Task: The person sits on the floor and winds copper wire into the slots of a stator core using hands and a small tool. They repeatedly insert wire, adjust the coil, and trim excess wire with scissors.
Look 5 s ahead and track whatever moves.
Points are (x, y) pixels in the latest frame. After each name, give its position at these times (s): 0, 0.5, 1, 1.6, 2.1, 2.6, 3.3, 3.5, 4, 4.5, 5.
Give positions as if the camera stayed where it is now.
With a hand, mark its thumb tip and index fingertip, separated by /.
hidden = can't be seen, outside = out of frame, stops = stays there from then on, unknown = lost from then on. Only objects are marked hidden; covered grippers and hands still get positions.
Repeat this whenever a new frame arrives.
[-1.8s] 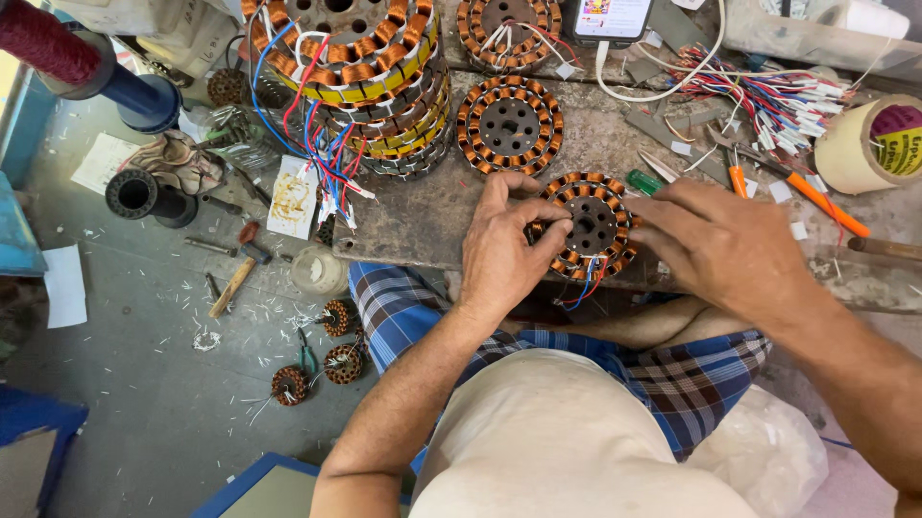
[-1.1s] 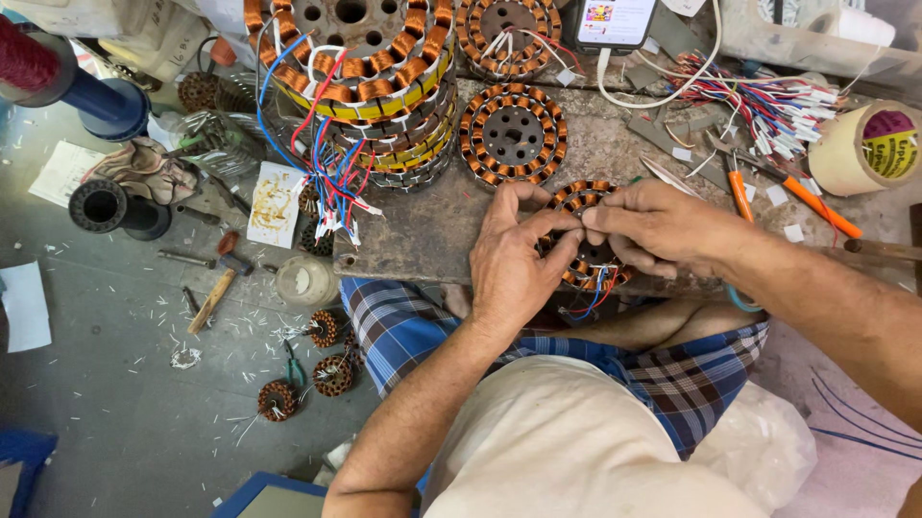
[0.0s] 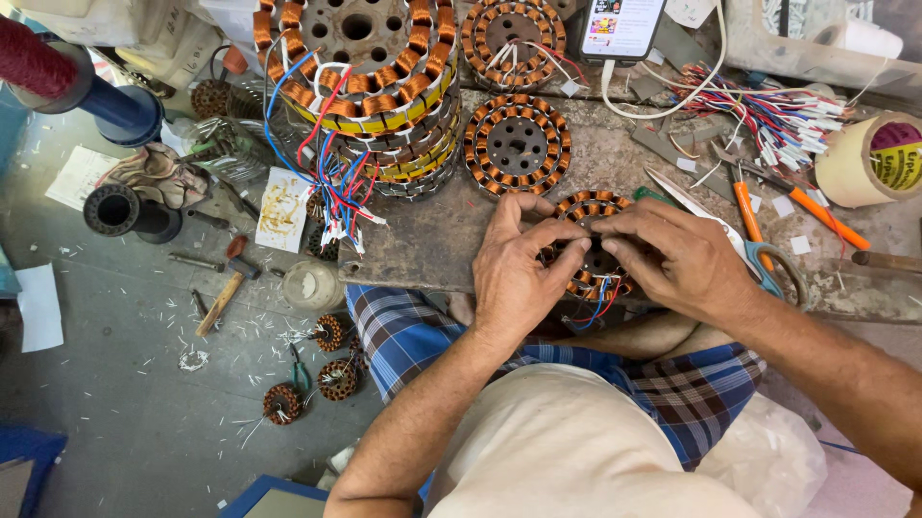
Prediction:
right hand: (607, 251)/(599, 227) (605, 255)/(604, 232) (609, 244)/(614, 223) (604, 232)/(603, 249) (599, 246)/(611, 236) (613, 259)/(611, 226) (620, 260)/(612, 235) (599, 245)/(610, 236) (610, 254)/(611, 228) (621, 227)/(643, 246) (602, 242)/(611, 232)

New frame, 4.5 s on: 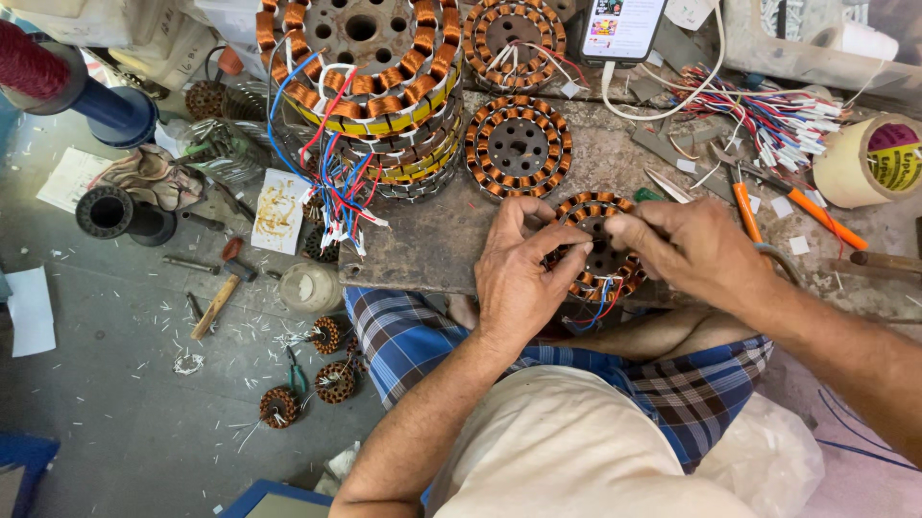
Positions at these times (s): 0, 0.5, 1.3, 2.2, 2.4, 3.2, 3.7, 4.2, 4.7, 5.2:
left hand: (586, 251)/(582, 240) (579, 252)/(576, 238) (576, 252)/(573, 237) (573, 253)/(569, 239) (575, 257)/(568, 237) (573, 253)/(564, 244) stops
right hand: (619, 231)/(640, 250) (601, 246)/(610, 235) (602, 250)/(604, 233) (596, 251)/(603, 231) (593, 251)/(600, 237) (590, 242)/(608, 239) (597, 257)/(596, 235) (588, 247)/(608, 240) (605, 260)/(613, 235) (594, 244)/(610, 241)

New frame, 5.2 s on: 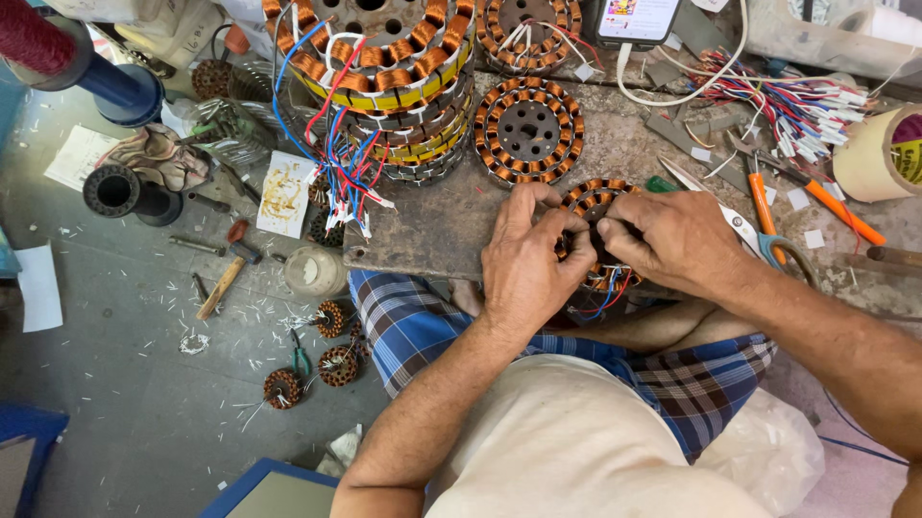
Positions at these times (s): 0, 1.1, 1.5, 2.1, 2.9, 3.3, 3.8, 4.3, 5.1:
copper-wound stator core: (602, 236) (607, 236) (614, 237) (615, 236) (617, 237) (622, 237) (620, 234) (619, 237) (643, 246)
blue-handled scissors: (738, 222) (738, 222) (765, 227) (755, 255) (693, 274) (737, 237) (725, 215) stops
left hand: (583, 241)/(573, 231) (585, 243)/(576, 229) (592, 247)/(585, 220) (596, 238)/(588, 229) (597, 236)/(587, 225) (606, 247)/(593, 209) (554, 292)/(568, 215) (586, 306)/(639, 186) (599, 313)/(690, 190)
right hand: (605, 232)/(622, 228) (621, 227)/(648, 245) (756, 284)/(763, 251) (740, 319)/(738, 250) (715, 337)/(694, 275) (723, 313)/(735, 238) (737, 279)/(716, 218) (715, 307)/(725, 271) (681, 316)/(691, 282)

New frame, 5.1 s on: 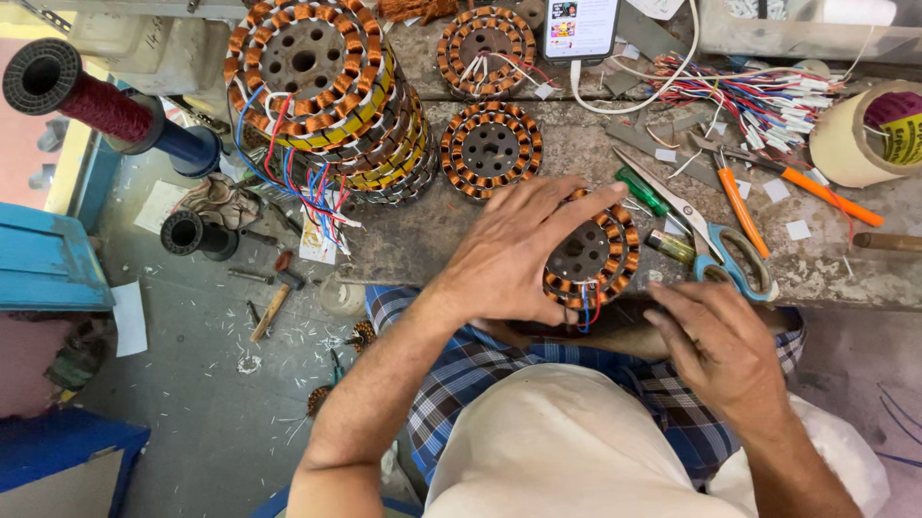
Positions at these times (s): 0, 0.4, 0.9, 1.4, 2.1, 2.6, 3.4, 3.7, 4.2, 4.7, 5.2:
copper-wound stator core: (581, 249) (551, 283) (534, 261) (527, 258) stops
left hand: (554, 319)/(609, 190) (505, 350)/(547, 244) (486, 316)/(527, 260) (536, 364)/(536, 349) (571, 306)/(579, 279) (576, 301)/(578, 286) stops
right hand: (650, 320)/(654, 283) (563, 374)/(627, 218) (528, 342)/(584, 193) (533, 324)/(569, 198) (593, 299)/(600, 286) (615, 284)/(598, 312) (592, 320)/(596, 289) (589, 318)/(593, 288) (583, 331)/(588, 304) (584, 316)/(595, 301) (587, 298)/(597, 287)

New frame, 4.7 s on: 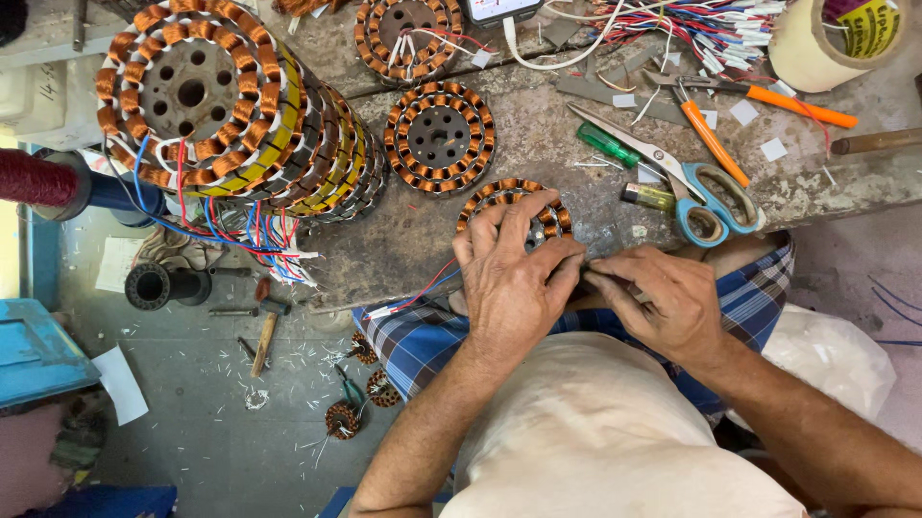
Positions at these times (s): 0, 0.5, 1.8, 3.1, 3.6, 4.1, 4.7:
right hand: (593, 281)/(600, 264) (591, 262)/(600, 248) (595, 271)/(611, 243) (593, 266)/(609, 248) (613, 234)/(610, 270) (596, 240)/(595, 263) (595, 245)/(595, 262)

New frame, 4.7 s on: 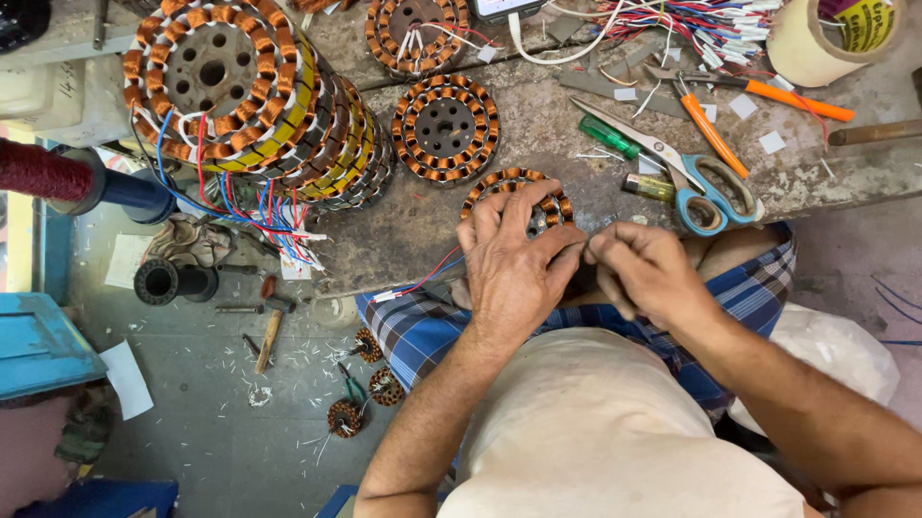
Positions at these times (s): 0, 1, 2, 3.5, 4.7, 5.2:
right hand: (594, 241)/(594, 257) (593, 255)/(599, 238) (594, 251)/(597, 234) (613, 225)/(621, 255) (601, 236)/(611, 233) (589, 240)/(609, 246)

